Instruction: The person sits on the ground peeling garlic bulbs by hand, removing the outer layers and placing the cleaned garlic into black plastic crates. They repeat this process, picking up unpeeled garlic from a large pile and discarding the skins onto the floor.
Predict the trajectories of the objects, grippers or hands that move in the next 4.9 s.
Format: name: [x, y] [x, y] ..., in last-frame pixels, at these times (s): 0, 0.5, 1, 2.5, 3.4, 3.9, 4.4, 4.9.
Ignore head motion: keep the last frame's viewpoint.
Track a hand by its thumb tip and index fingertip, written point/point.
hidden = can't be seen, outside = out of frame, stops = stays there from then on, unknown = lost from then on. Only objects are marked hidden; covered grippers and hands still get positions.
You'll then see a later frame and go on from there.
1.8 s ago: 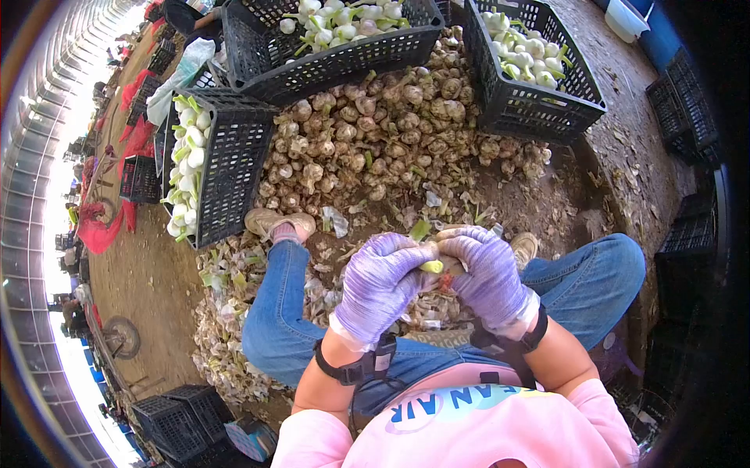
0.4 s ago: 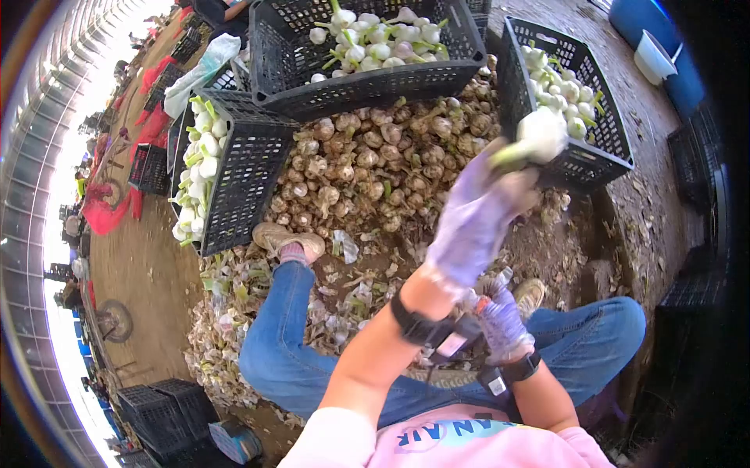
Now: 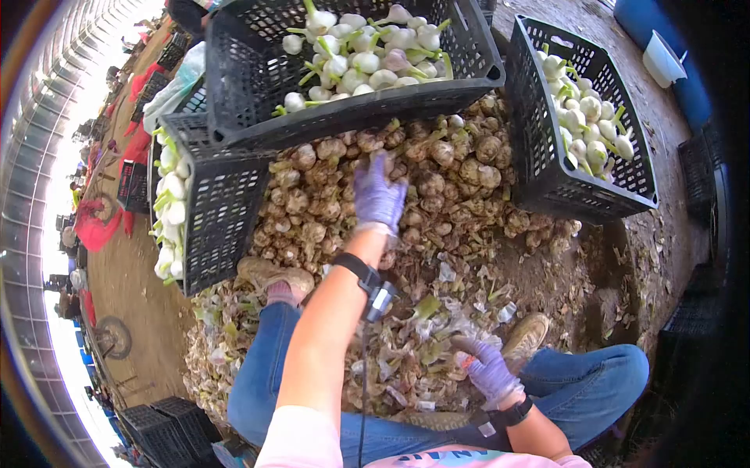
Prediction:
garlic bulb with green stem: hidden [418, 240] [447, 426] [409, 432] hidden hidden hidden hidden
garlic bulb with long stem: hidden hidden hidden hidden [421, 300] [419, 291] [433, 432] [439, 443]
left hand: [404, 182]/[386, 157] [415, 229]/[410, 211] [456, 448]/[443, 406] [373, 453]/[371, 407] [424, 269]/[418, 253] [428, 296]/[410, 275] [445, 463]/[418, 429] [442, 455]/[438, 460]
right hand: [457, 358]/[457, 337] [491, 332]/[488, 305] [474, 429]/[471, 398] [605, 443]/[616, 394] [455, 401]/[449, 374] outside [477, 452]/[475, 427] [468, 458]/[460, 437]

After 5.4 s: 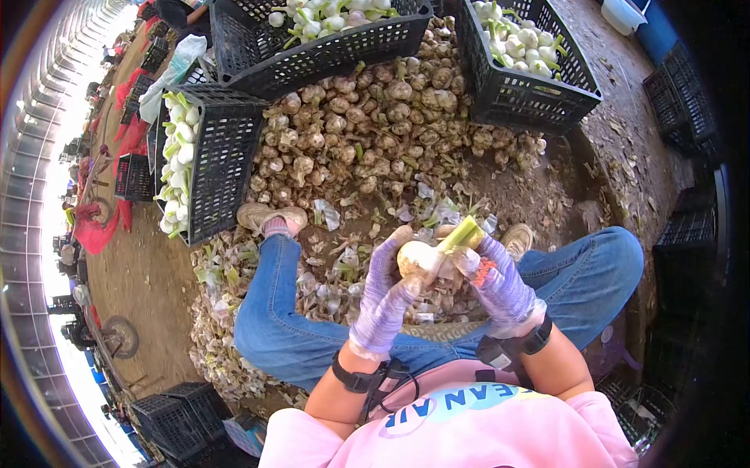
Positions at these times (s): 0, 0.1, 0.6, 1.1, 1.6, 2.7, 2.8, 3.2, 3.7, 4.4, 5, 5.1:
garlic bulb with long stem: [420, 261] [422, 262] [419, 268] [415, 262] [410, 263] [372, 232] [371, 196] hidden hidden hidden hidden hidden
small garlic bulb: hidden hidden hidden hidden hidden hidden hidden hidden [411, 185] [426, 268] stops
left hand: [421, 284]/[403, 233] [426, 288]/[403, 234] [385, 245]/[422, 246] [422, 267]/[414, 240] [405, 272]/[410, 230] [345, 240]/[357, 208] [341, 197]/[358, 180] [393, 133]/[389, 125] [423, 191]/[403, 178] [444, 297]/[418, 247] [418, 288]/[428, 254] [408, 280]/[433, 263]
right hand: [457, 250]/[444, 238] [455, 253]/[441, 235] [451, 262]/[442, 245] [456, 269]/[428, 249] [481, 247]/[451, 235] [464, 236]/[465, 234] [451, 250]/[454, 243] [444, 247]/[438, 240] [454, 217]/[450, 207] [449, 265]/[439, 248] [446, 270]/[441, 255] [446, 265]/[445, 248]

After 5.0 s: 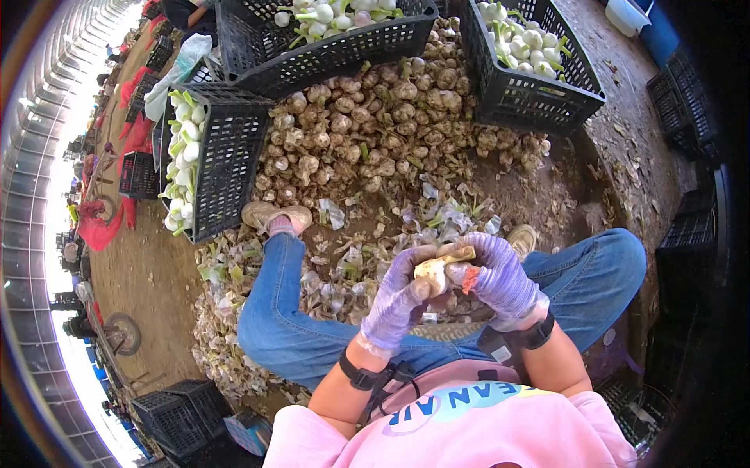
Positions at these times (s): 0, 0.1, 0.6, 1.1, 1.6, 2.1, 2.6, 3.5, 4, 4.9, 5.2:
small garlic bulb: [430, 275] [432, 272] [423, 270] [422, 261] [420, 263] [424, 259] [397, 255] hidden hidden hidden hidden
garlic bulb with thin stem: hidden hidden hidden hidden hidden hidden hidden hidden [430, 202] [427, 271] [428, 271]
left hand: [422, 286]/[432, 253] [412, 278]/[437, 262] [406, 256]/[418, 242] [408, 257]/[421, 239] [428, 283]/[411, 233] [428, 267]/[426, 248] [381, 259]/[377, 230] [380, 162]/[383, 151] [438, 215]/[431, 191] [431, 292]/[420, 249] [429, 293]/[418, 250]
right hand: [450, 269]/[445, 254] [450, 264]/[449, 247] [446, 274]/[442, 255] [469, 256]/[439, 248] [447, 275]/[443, 239] [454, 250]/[454, 247] [444, 259]/[439, 237] [442, 236]/[439, 230] [461, 212]/[457, 194] [452, 267]/[442, 256] [450, 270]/[442, 257]

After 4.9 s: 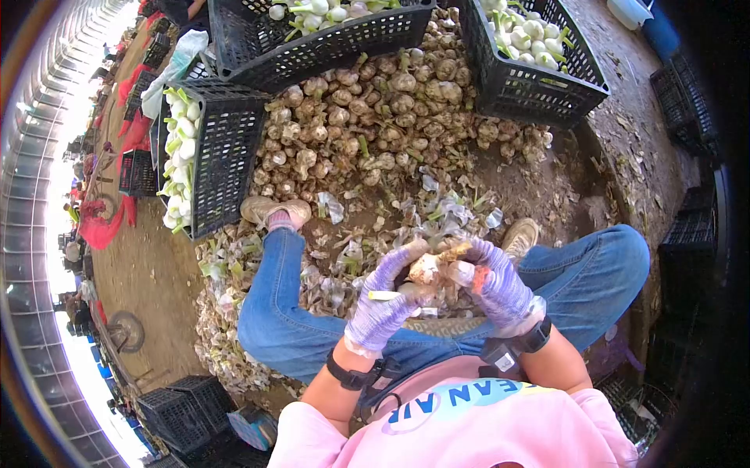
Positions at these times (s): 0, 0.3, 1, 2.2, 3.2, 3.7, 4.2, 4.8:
small garlic bulb: hidden hidden [412, 308] hidden hidden [394, 283] [397, 280] hidden
garlic bulb with thin stem: [425, 269] [426, 270] [425, 277] [419, 268] [431, 292] [396, 249] [405, 243] hidden
left hand: [428, 291]/[418, 246] [427, 292]/[416, 247] [417, 274]/[432, 262] [406, 272]/[408, 255] [421, 302]/[418, 284] [382, 252]/[393, 239] [395, 250]/[404, 240] [331, 52]/[331, 61]
right hand: [451, 265]/[441, 254] [449, 269]/[441, 254] [442, 280]/[438, 261] [483, 239]/[474, 222] [456, 256]/[451, 251] [440, 276]/[439, 242] [461, 225]/[457, 211] [446, 243]/[443, 237]

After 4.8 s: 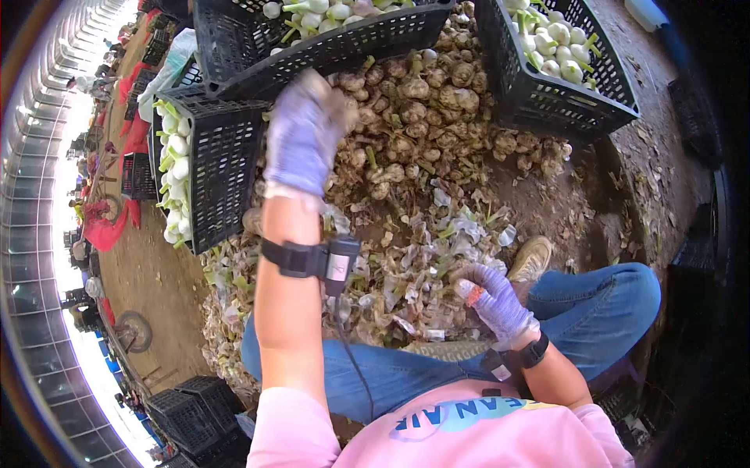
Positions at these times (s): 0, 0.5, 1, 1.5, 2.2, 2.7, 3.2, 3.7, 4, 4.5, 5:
garlic bulb with thick stem: hidden hidden [431, 293] [422, 331] [424, 332] [417, 309] [365, 286] [405, 276] [546, 75] hidden hidden
left hand: [328, 75]/[330, 80] [390, 189]/[368, 186] [447, 329]/[418, 272] [424, 367]/[418, 307] [423, 346]/[421, 293] [404, 322]/[406, 297] [327, 294]/[353, 270] [379, 272]/[391, 262] [475, 199]/[478, 151] [338, 153]/[318, 141] [394, 191]/[388, 169]
right hand: [458, 289]/[455, 279] [458, 272]/[457, 262] [464, 290]/[454, 266] [453, 329]/[446, 315] [482, 326]/[453, 303] [503, 289]/[474, 282] [486, 367]/[493, 305] [432, 349]/[425, 332] [470, 300]/[466, 288] [460, 272]/[455, 256] [464, 256]/[462, 238]

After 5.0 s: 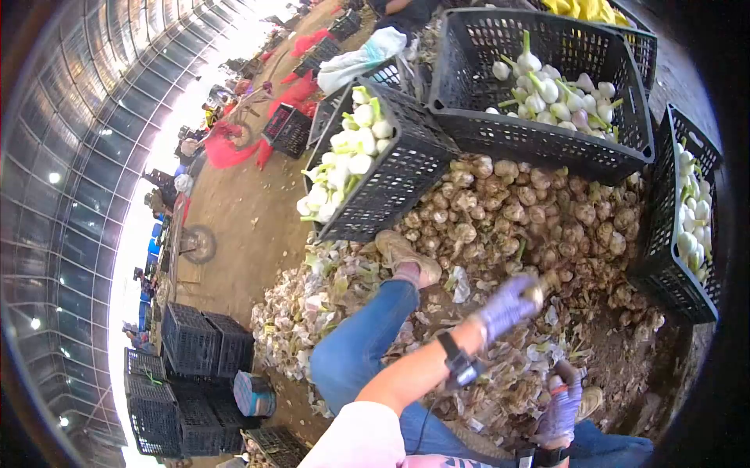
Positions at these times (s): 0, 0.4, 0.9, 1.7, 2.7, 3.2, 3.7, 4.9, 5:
small garlic bulb: [534, 295] [519, 418] [503, 436] [516, 423] [498, 434] [499, 435] [499, 439] [487, 400] [491, 395]
left hand: [543, 306]/[543, 281] [516, 434]/[533, 400] [496, 443]/[517, 415] [505, 426]/[524, 406] [487, 428]/[516, 407] [493, 464]/[510, 409] [489, 464]/[504, 408] [472, 375]/[503, 375] [474, 370]/[503, 368]
right hand: [553, 381]/[557, 365] [550, 423]/[554, 398] [521, 443]/[525, 433] [523, 432]/[529, 413] [528, 457]/[519, 436] [517, 453]/[537, 425] [523, 440]/[526, 428] [565, 434]/[573, 414] [524, 435]/[536, 415]

